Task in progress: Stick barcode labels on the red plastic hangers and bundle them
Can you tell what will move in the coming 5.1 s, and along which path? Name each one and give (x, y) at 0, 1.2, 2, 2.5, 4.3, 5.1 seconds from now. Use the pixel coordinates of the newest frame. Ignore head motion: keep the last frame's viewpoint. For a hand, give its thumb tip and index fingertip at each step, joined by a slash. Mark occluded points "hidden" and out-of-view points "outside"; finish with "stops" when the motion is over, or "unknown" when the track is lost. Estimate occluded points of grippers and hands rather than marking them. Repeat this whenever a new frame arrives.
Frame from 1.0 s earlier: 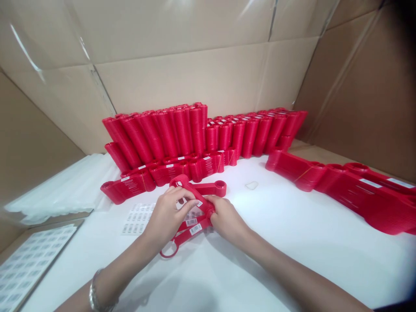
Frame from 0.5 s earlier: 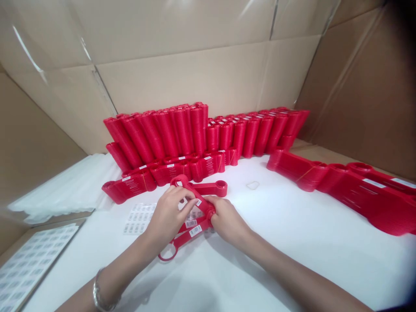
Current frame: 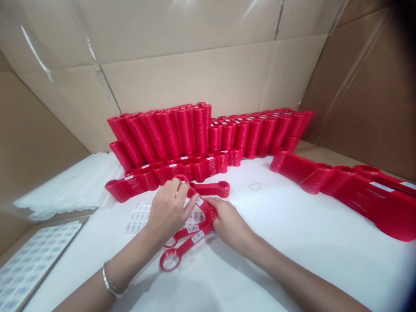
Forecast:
white barcode label: (200, 201) (198, 220) (197, 215) (196, 216) hidden hidden
left hand: (194, 194)/(187, 189) (174, 205)/(177, 206) (198, 200)/(194, 206) (196, 197)/(195, 202) (204, 238)/(197, 249) (203, 207)/(209, 221)
right hand: (218, 220)/(199, 210) (220, 217)/(202, 204) (220, 213)/(202, 198) (220, 213)/(201, 199) (213, 209)/(194, 191) (219, 206)/(201, 189)

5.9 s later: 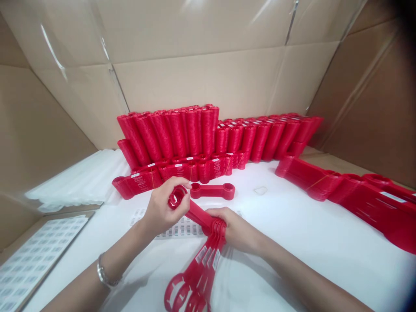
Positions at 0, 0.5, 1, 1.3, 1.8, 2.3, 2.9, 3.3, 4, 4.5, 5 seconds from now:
bunch of red plastic hangers: (208, 238) (205, 231) (205, 226) (204, 226) (206, 227) (205, 228) (205, 235) (204, 227) (202, 229) (202, 226) (202, 231)
white barcode label: hidden hidden hidden (202, 207) (204, 206) (203, 206) (197, 209) (196, 216) (195, 226) (194, 224) (191, 228)
white barcode label: hidden hidden hidden hidden hidden hidden hidden hidden hidden (168, 203) (199, 213)
left hand: (187, 197)/(190, 190) (168, 209)/(172, 207) (179, 208)/(174, 211) (204, 205)/(200, 210) (203, 202)/(200, 206) (202, 202)/(199, 207) (185, 190)/(182, 186) (177, 207)/(179, 207) (169, 209)/(172, 208) (172, 202)/(167, 205) (197, 209)/(194, 213)
right hand: (214, 232)/(209, 234) (222, 223)/(212, 224) (221, 222)/(207, 219) (218, 220)/(202, 213) (222, 223)/(201, 211) (221, 224)/(200, 214) (219, 229)/(196, 221) (218, 222)/(197, 205) (220, 225)/(198, 209) (220, 225)/(199, 213) (218, 227)/(196, 214)

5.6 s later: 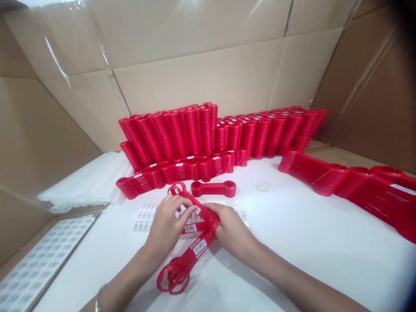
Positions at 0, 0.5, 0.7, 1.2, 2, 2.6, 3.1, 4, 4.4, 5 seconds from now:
bunch of red plastic hangers: (202, 230) (201, 234) (201, 234) (204, 222) (204, 229) (201, 233) (200, 234) (199, 234) (200, 231) (206, 214)
white barcode label: (190, 228) (189, 229) (189, 232) (198, 227) (196, 233) (192, 236) (190, 235) (190, 236) (193, 232) (202, 219)
white barcode label: (197, 211) (196, 210) (193, 209) (197, 216) (196, 223) (191, 226) (191, 225) (190, 225) (192, 222) (201, 211)
white barcode label: hidden hidden hidden hidden hidden (197, 212) (197, 210) (194, 208) (196, 205) (202, 203)
left hand: (196, 206)/(193, 212) (194, 203)/(186, 206) (179, 194)/(177, 185) (181, 204)/(182, 208) (167, 207)/(167, 209) (195, 207)/(194, 210) (195, 207)/(195, 211) (176, 195)/(175, 186) (171, 194)/(166, 189) (174, 200)/(173, 192)
right hand: (220, 228)/(196, 215) (217, 230)/(195, 220) (214, 227)/(191, 212) (218, 217)/(198, 198) (218, 224)/(197, 214) (215, 227)/(192, 216) (217, 228)/(195, 217) (214, 226)/(191, 209) (214, 221)/(193, 202) (220, 206)/(204, 187)

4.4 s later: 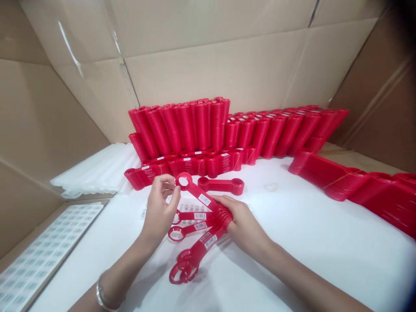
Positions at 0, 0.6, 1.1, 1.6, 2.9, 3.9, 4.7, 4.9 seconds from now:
bunch of red plastic hangers: (208, 225) (214, 209) (217, 205) (210, 227) (207, 242) (207, 235) stops
white barcode label: (200, 225) (209, 213) (213, 211) hidden hidden hidden hidden hidden
white barcode label: (200, 216) (209, 206) (212, 206) hidden hidden hidden hidden hidden
left hand: (180, 186)/(175, 181) (183, 193)/(182, 185) (184, 200)/(188, 198) (216, 269)/(231, 265) (185, 205)/(176, 182) (170, 200)/(173, 197) (203, 206)/(201, 212) (203, 206)/(202, 211)
right hand: (222, 217)/(202, 196) (228, 202)/(213, 182) (231, 198)/(217, 180) (217, 215)/(203, 198) (212, 227)/(197, 227) (219, 221)/(198, 210) (224, 224)/(198, 207) (224, 225)/(197, 210)

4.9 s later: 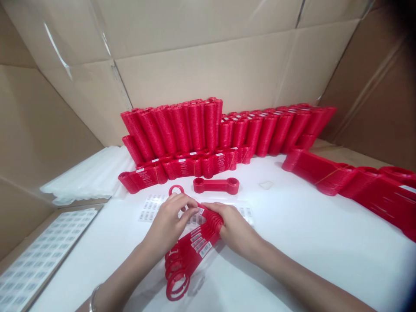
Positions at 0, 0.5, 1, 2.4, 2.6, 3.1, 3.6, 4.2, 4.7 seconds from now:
bunch of red plastic hangers: (200, 237) (200, 239) (200, 238) (205, 228) (204, 228) (201, 249) (202, 236) (201, 234) (199, 236)
left hand: (198, 208)/(198, 213) (197, 207)/(196, 210) (177, 194)/(179, 189) (200, 250)/(212, 245) (181, 213)/(187, 200) (174, 204)/(166, 203) (155, 200)/(166, 190) (163, 198)/(163, 199) (195, 206)/(193, 210)
right hand: (220, 225)/(193, 212) (220, 228)/(192, 214) (215, 224)/(191, 208) (213, 213)/(197, 197) (212, 212)/(196, 196) (203, 235)/(183, 228) (209, 220)/(191, 208) (217, 222)/(195, 213) (220, 226)/(193, 209)

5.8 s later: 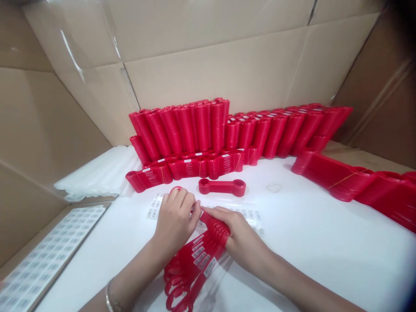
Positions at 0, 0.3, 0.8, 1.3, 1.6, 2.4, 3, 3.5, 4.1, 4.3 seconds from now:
bunch of red plastic hangers: (203, 244) (205, 244) (209, 222) (214, 212) (212, 218) (209, 234) (204, 254) (206, 240) stops
white barcode label: (201, 212) (198, 210) (206, 201) (211, 203) hidden hidden hidden hidden hidden hidden
left hand: (195, 201)/(191, 208) (181, 192)/(180, 187) (177, 194)/(178, 186) (181, 205)/(188, 201) (196, 221)/(202, 229) (194, 234)/(197, 209) (175, 217)/(169, 208) (159, 195)/(168, 188) (167, 196)/(165, 199) (161, 191)/(159, 192)
right hand: (221, 232)/(193, 219) (220, 228)/(195, 209) (222, 211)/(208, 192) (231, 202)/(219, 180) (227, 205)/(214, 185) (220, 216)/(206, 199) (203, 247)/(184, 236) (215, 219)/(201, 208) (217, 223)/(202, 217) (219, 223)/(203, 219)

